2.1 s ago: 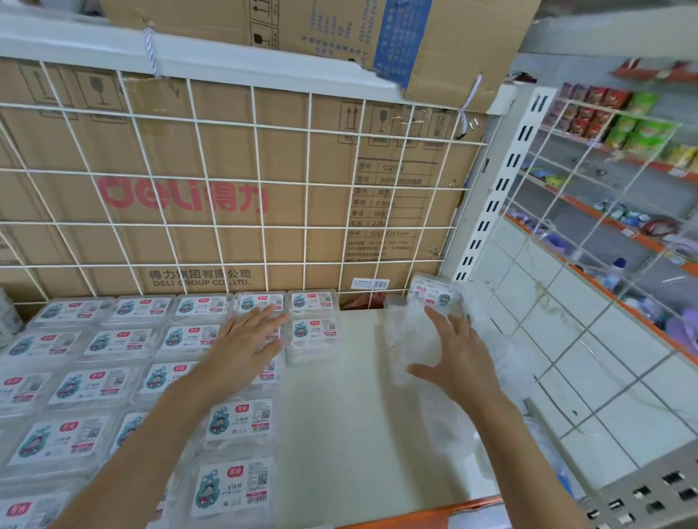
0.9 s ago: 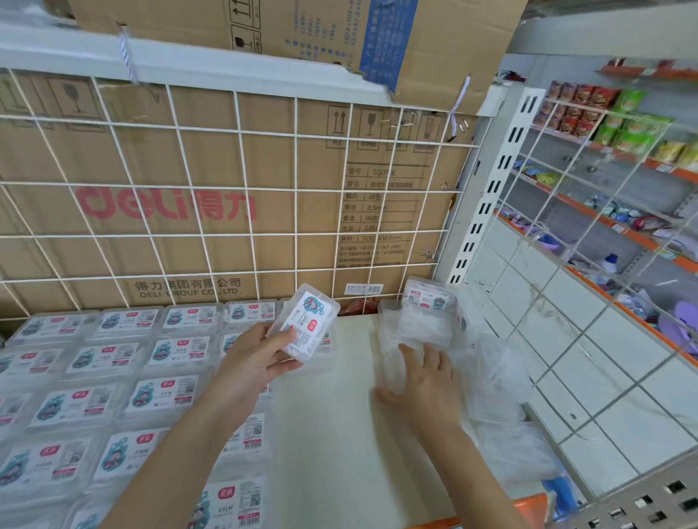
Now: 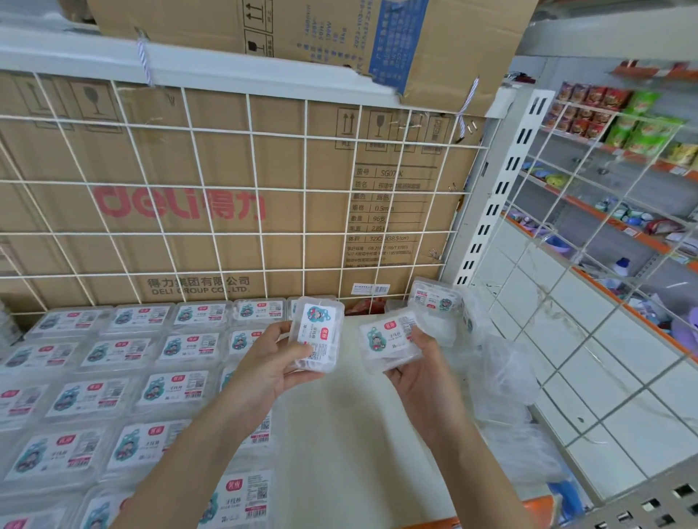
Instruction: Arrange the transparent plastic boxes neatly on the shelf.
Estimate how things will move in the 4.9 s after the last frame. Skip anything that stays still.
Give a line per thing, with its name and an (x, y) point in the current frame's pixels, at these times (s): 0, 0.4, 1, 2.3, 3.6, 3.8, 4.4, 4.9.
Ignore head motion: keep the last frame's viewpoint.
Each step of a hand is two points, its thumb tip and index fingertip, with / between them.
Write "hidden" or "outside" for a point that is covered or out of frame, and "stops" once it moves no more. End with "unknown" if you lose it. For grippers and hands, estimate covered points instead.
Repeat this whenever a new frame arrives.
clear plastic floss box: (390, 339) (359, 328) (360, 327) (330, 378) (315, 375) stops
clear plastic floss box: hidden (454, 427) (454, 427) (454, 427) (454, 427) (446, 425) (421, 418) (381, 380)
left hand: (314, 349)/(312, 327) (304, 313)/(321, 306) (307, 326)/(315, 304) (278, 371)/(291, 327) (275, 368)/(291, 328) (280, 354)/(288, 331) (404, 418)/(408, 362) (374, 372)/(365, 353)
right hand: (409, 329)/(392, 314) (366, 331)/(363, 323) (367, 331)/(366, 316) (327, 389)/(353, 340) (340, 382)/(361, 342) (406, 408)/(423, 372) (428, 392)/(424, 354) (471, 368)/(490, 340)

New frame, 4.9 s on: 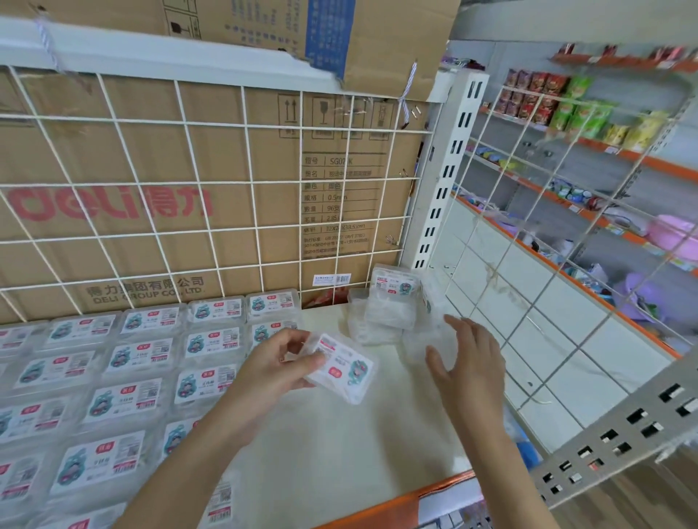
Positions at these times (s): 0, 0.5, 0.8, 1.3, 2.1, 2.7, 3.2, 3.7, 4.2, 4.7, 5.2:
clear plastic floss box: (339, 368) (316, 358) (292, 361) (290, 388) hidden hidden hidden hidden hidden hidden hidden
clear plastic floss box: (442, 345) (402, 328) (369, 339) (307, 376) (330, 401) (292, 422) (283, 416) (277, 418) (279, 416) (284, 420) (284, 420)
left hand: (333, 361)/(324, 343) (302, 349)/(300, 334) (290, 342)/(283, 328) (301, 327)/(325, 333) (323, 434)/(313, 341) (237, 446)/(238, 376) (228, 450)/(237, 375) (235, 436)/(236, 376) (238, 424)/(236, 376) (268, 430)/(250, 370) (284, 457)/(299, 382)
right hand: (429, 346)/(445, 319) (432, 315)/(419, 315) (386, 329)/(383, 319) (308, 346)/(303, 342) (345, 393)/(333, 374) (296, 421)/(312, 379) (289, 444)/(302, 377) (272, 450)/(296, 388) (267, 453)/(296, 377) (415, 384)/(432, 349) (437, 378)/(450, 343)

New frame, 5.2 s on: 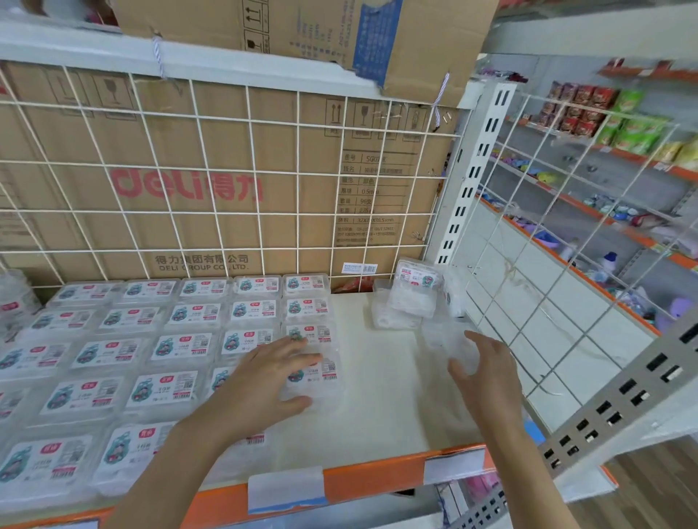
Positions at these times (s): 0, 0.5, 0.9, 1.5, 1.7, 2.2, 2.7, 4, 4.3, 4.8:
clear plastic floss box: (464, 351) (387, 327) (336, 307) (307, 299) (310, 304) (306, 340) (305, 353) hidden hidden hidden
clear plastic floss box: (412, 299) (412, 299) (406, 297) (402, 282) (388, 288) (355, 338) (328, 339) (342, 426) (327, 414) (318, 418)
left hand: (312, 398)/(327, 347) (368, 329)/(364, 294) (327, 310)/(325, 290) (304, 302)/(297, 290) (313, 308)/(305, 292) (318, 322)/(313, 316) (318, 350)/(301, 323) (288, 412)/(292, 375) (267, 445)/(298, 373) (291, 466)/(296, 371)
right hand: (452, 360)/(466, 330) (418, 298)/(387, 321) (393, 303)/(406, 283) (415, 257)/(403, 268) (408, 269)/(394, 273) (355, 321)/(360, 318) (361, 325)/(348, 309) (349, 423)/(347, 402) (333, 401)/(338, 397) (324, 410)/(339, 410)

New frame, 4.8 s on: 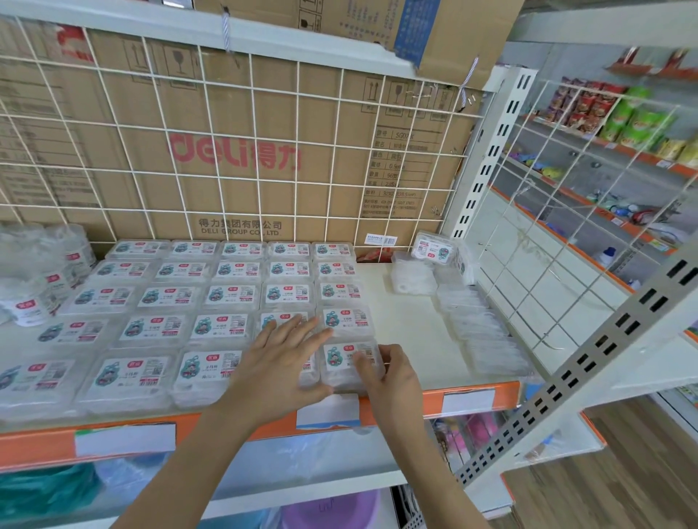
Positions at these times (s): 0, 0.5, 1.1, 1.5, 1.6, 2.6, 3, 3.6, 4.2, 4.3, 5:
clear plastic floss box: (350, 361) (348, 359) (335, 375) stops
clear plastic floss box: (413, 276) (413, 276) (413, 276) (413, 276) (418, 275) (387, 257) (368, 254) (395, 274) hidden hidden hidden
clear plastic floss box: (496, 357) (496, 357) hidden hidden hidden (446, 272) (429, 256) (425, 255) (415, 251) (408, 247) (393, 248)
left hand: (337, 386)/(334, 318) (330, 384)/(334, 316) (378, 307)/(377, 286) (411, 301)/(414, 258) (412, 298)/(415, 261) (382, 253)/(391, 259) (363, 265)/(364, 262) (390, 246)/(376, 239) (391, 258)/(386, 267) (383, 254)/(380, 263) (362, 249)/(355, 232)
right hand: (358, 350)/(371, 352) (361, 348)/(366, 345) (457, 317)/(471, 299) (446, 350)/(468, 327) (445, 357)/(466, 324) (451, 273)/(441, 267) (430, 269)/(417, 264) (422, 264)/(410, 249) (411, 262)/(405, 238) (402, 257)/(398, 238) (392, 278)/(391, 244)

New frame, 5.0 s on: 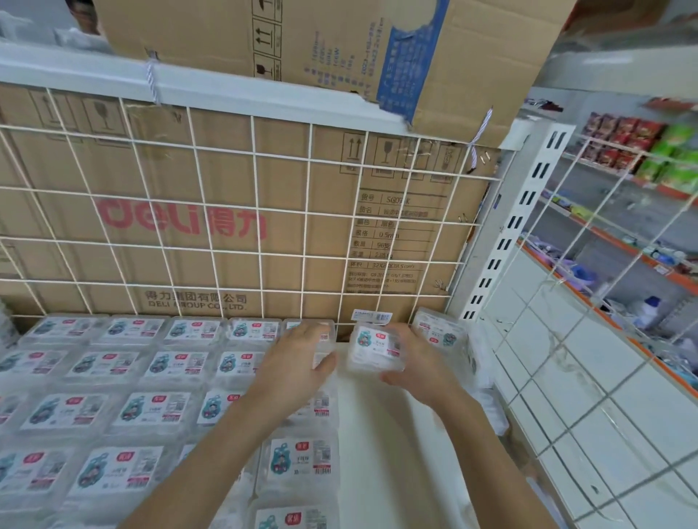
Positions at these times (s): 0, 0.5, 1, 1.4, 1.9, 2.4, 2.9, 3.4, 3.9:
clear plastic floss box: (376, 347) (360, 342) (359, 336) stops
clear plastic floss box: (440, 332) (440, 332) (440, 332) (440, 332) (440, 332) (427, 326) (392, 327) (313, 339) (317, 341)
left hand: (337, 343)/(332, 315) (338, 379)/(331, 328) (340, 380)/(332, 329) (337, 379)/(331, 329) (337, 379)/(331, 328) (334, 376)/(331, 329) (353, 346)/(339, 314) (310, 335)/(309, 327) (314, 336)/(312, 329)
right hand: (379, 374)/(381, 327) (369, 364)/(368, 314) (365, 357)/(363, 316) (363, 356)/(369, 325) (359, 352)/(370, 322) (435, 331)/(432, 309) (401, 319)/(405, 304) (398, 356)/(409, 328) (382, 360)/(406, 325)

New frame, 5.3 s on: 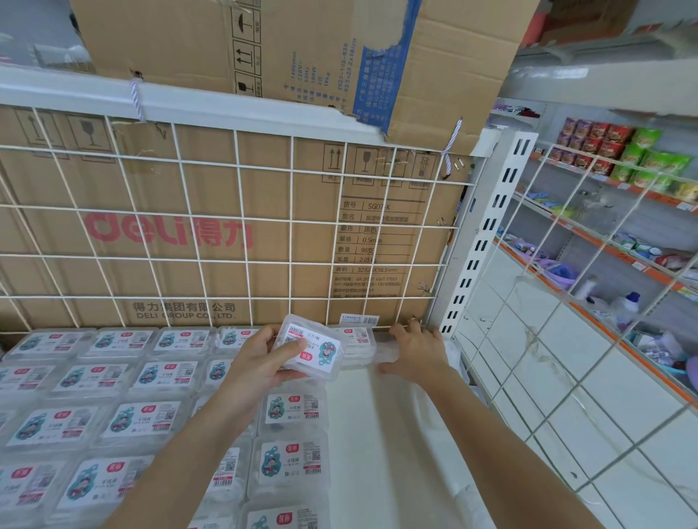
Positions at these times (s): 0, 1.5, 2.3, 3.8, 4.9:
clear plastic floss box: (309, 346) (306, 345) (288, 346) hidden hidden
clear plastic floss box: (393, 347) (381, 316) (346, 340) (361, 385) (353, 370)
left hand: (307, 341)/(305, 333) (295, 344)/(298, 329) (278, 338)/(282, 330) (334, 376)/(334, 341) (323, 384)/(329, 335)
right hand: (378, 366)/(393, 329) (374, 317)/(373, 306) (340, 343)/(351, 317) (370, 374)/(382, 367) (343, 399)/(359, 345)

